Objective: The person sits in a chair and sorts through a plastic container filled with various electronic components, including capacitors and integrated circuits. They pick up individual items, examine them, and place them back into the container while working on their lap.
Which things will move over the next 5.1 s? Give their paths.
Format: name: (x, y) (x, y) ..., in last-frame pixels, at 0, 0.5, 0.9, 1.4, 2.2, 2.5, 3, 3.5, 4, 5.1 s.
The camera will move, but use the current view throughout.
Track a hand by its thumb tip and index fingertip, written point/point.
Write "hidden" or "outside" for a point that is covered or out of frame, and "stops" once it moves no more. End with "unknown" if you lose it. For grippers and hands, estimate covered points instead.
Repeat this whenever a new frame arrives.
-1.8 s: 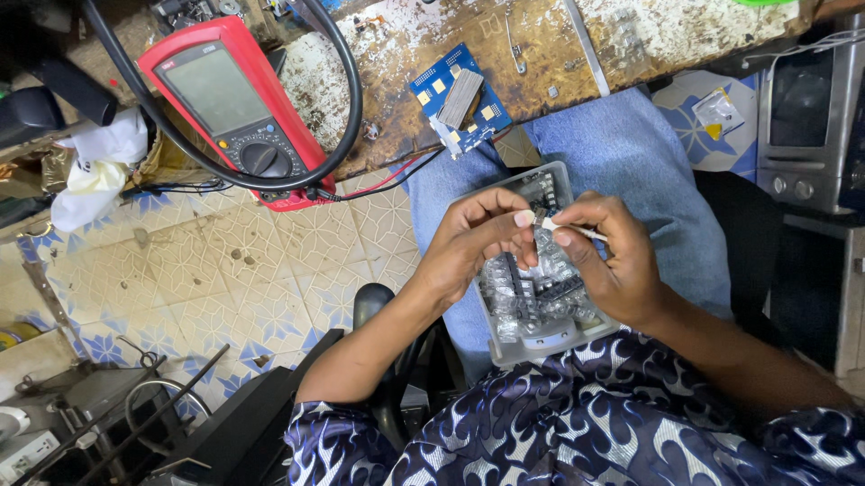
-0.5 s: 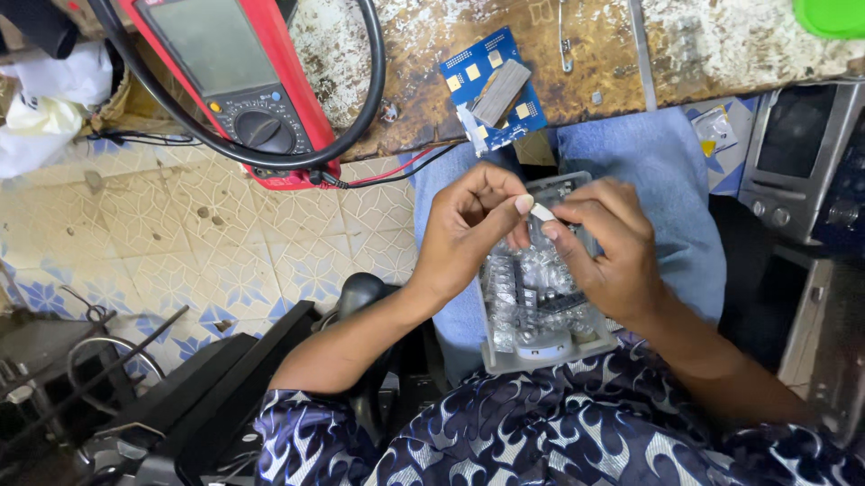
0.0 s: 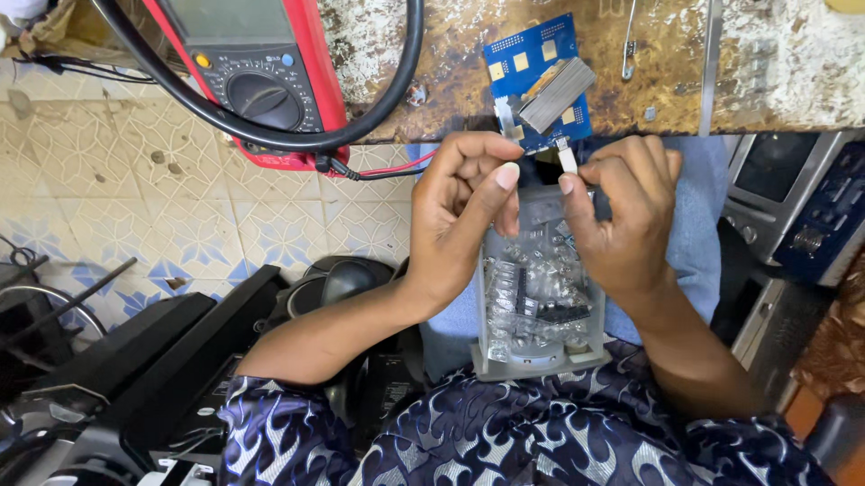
white USB cable plug: (568, 159) (563, 160) (561, 160) (565, 161) (569, 228) (578, 245) (666, 228) (558, 304) (542, 298) (548, 325)
small metal micro-USB socket: (562, 142) (558, 143) (558, 143) (561, 144) (554, 215) (565, 237) hidden hidden hidden hidden
left hand: (508, 172)/(515, 151) (510, 176)/(520, 152) (510, 175)/(523, 153) (515, 167)/(523, 143) (564, 225)/(563, 206) (566, 238)/(559, 242) (548, 259)/(543, 238) (552, 245)/(508, 238) (512, 213)/(465, 217) (518, 210)/(470, 209)
right hand: (561, 178)/(581, 186) (558, 173)/(577, 188) (556, 174)/(574, 194) (561, 174)/(581, 195) (576, 246)/(577, 227) (585, 264)/(590, 247) (673, 241)/(661, 214) (538, 290)/(530, 282) (514, 275)/(525, 261) (536, 289)/(509, 280)

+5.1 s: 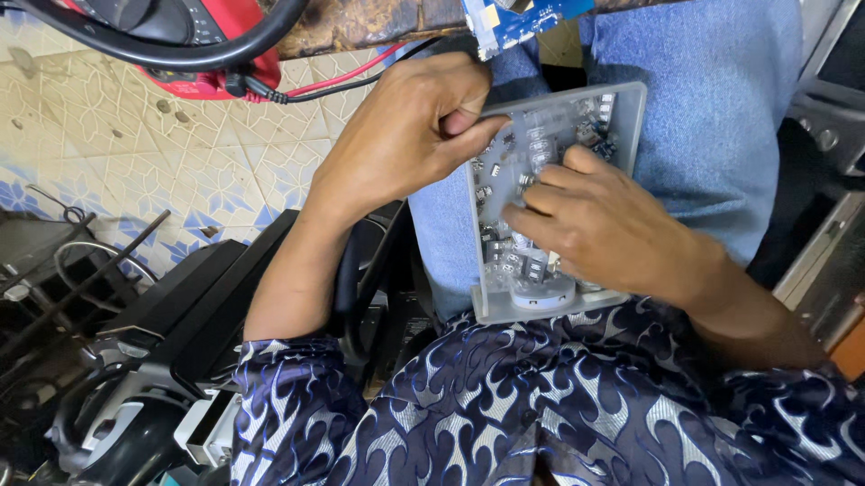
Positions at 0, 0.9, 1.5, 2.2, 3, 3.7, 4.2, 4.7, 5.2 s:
white USB cable plug: (553, 259) (560, 268) (533, 276) (568, 259) (576, 221) (576, 221) (578, 225) (555, 237) (530, 268)
short black component tape piece: hidden (502, 241) (502, 239) (503, 236) (520, 171) (521, 167) (540, 133) stops
right hand: (540, 218)/(507, 210) (548, 232)/(556, 253) (534, 236)/(528, 248) (528, 238)/(539, 242) (524, 185)/(553, 189) (526, 179)/(556, 190) (526, 183)/(546, 184) (509, 205)/(545, 208) (498, 249)/(539, 243)

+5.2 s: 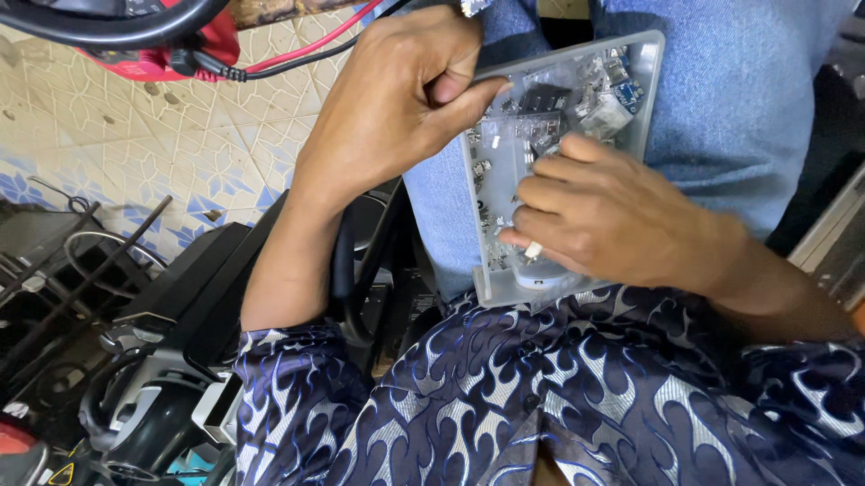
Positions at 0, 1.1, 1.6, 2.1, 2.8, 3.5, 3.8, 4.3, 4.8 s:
white USB cable plug: (534, 250) (497, 249) (515, 224) (524, 236) stops
right hand: (499, 231)/(543, 223) (509, 250)/(513, 222) (513, 187)/(536, 201) (526, 177)/(537, 208) (523, 175)/(525, 195) (519, 185)/(516, 198) (513, 199)/(522, 207) (516, 192)/(524, 203) (516, 191)/(529, 204)

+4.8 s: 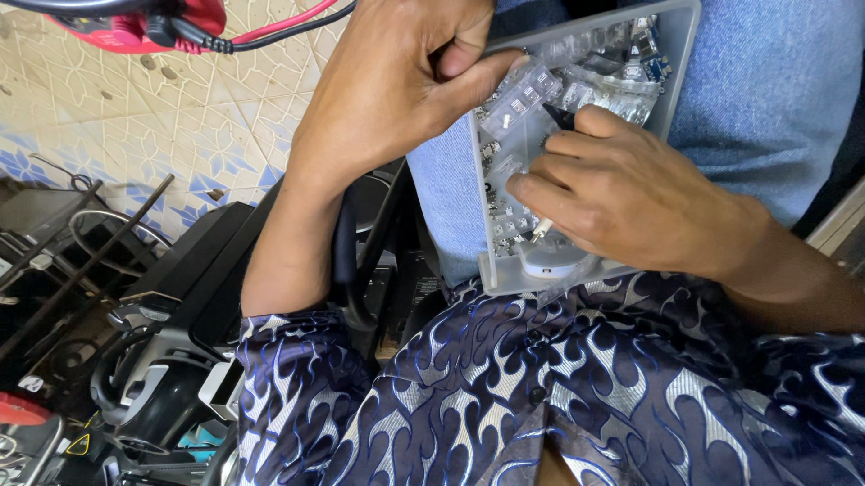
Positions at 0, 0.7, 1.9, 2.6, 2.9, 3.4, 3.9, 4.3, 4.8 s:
white USB cable plug: (543, 227) (542, 228) (545, 211) (566, 223) (557, 218) (526, 230) (514, 228) (517, 218) (514, 233)
long black component tape strip: (561, 117) (561, 118) (570, 122) (583, 134) (579, 129) (579, 124) (583, 126) (583, 120) (587, 126)
left hand: (513, 54)/(435, 71) (514, 58)/(435, 71) (515, 53)/(434, 70) (520, 40)/(446, 57) (515, 43)/(440, 60) (516, 48)/(443, 63) stops
right hand: (529, 176)/(543, 191) (528, 176)/(541, 189) (553, 163)/(512, 147) (573, 209)/(541, 189) (567, 197)/(555, 201) (528, 190)/(529, 200) (525, 190)/(528, 207) (534, 182)/(527, 195) (532, 196)/(526, 213)

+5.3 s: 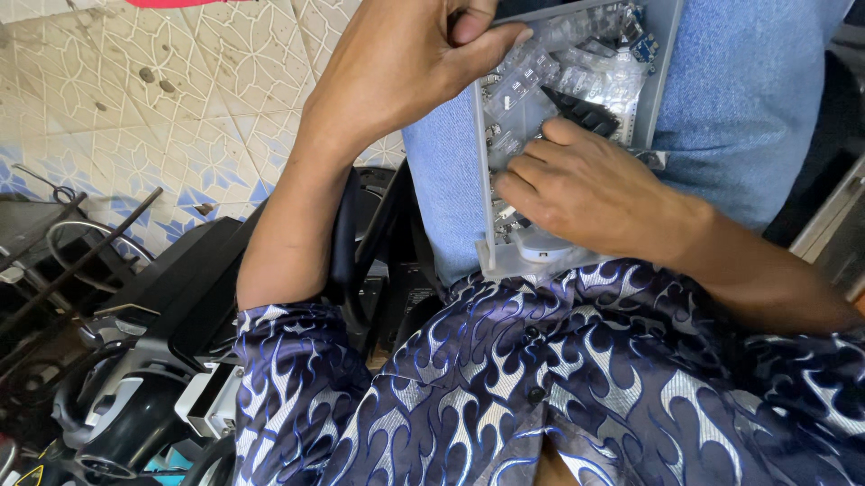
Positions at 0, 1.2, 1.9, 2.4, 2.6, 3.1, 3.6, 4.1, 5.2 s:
white USB cable plug: (508, 213) (701, 211) (701, 172) (704, 179) (705, 177) (639, 131) (625, 113) (631, 117) (646, 132)
small metal micro-USB socket: hidden (620, 161) (612, 150) (619, 153) (619, 153) (607, 86) (617, 82) (617, 83) (629, 106)
long black component tape strip: (584, 113) (576, 157) stops
left hand: (520, 35)/(447, 42) (610, 171)/(619, 160) (616, 164)/(609, 157) (622, 162)/(613, 157) (623, 159)/(618, 155) (584, 85)/(573, 97) (598, 83)/(583, 100) (605, 81)/(589, 97) (619, 113)/(603, 117)
right hand: (528, 168)/(526, 186) (603, 162)/(652, 146) (605, 163)/(621, 134) (626, 161)/(619, 134) (626, 160)/(622, 135) (674, 147)/(622, 85) (657, 136)/(662, 105) (668, 138)/(673, 112) (696, 138)/(686, 116)

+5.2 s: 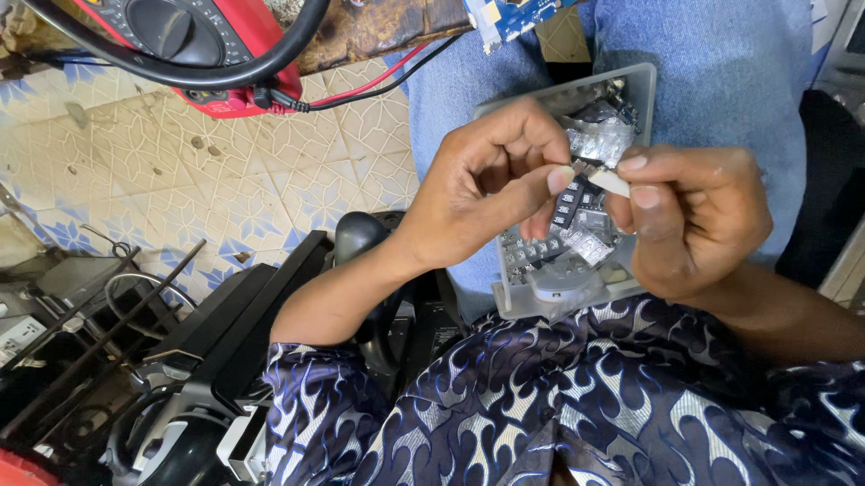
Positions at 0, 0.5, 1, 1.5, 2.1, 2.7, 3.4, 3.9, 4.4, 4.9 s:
white USB cable plug: (608, 181) (596, 183) (589, 179) (550, 164) (549, 149) (548, 136) (566, 60) (557, 51) (556, 53) (562, 64)
small metal micro-USB socket: (578, 167) (573, 172) (570, 171) (538, 145) (544, 122) (539, 105) (566, 40) (555, 35) (554, 36) (558, 45)
left hand: (571, 173)/(560, 177) (566, 174)/(551, 184) (567, 172)/(553, 184) (534, 136)/(519, 152) (550, 131)/(526, 127) (537, 108)/(525, 82) (519, 93)/(529, 85) (517, 99)/(532, 85) (516, 103)/(531, 89) (503, 90)/(494, 55)
right hand: (647, 184)/(639, 166) (630, 183)/(607, 171) (622, 176)/(598, 171) (567, 171)/(569, 160) (555, 148)/(556, 129) (552, 161)/(570, 115) (557, 71)/(582, 87) (550, 65)/(582, 82) (546, 67)/(581, 86) (549, 76)/(584, 92)

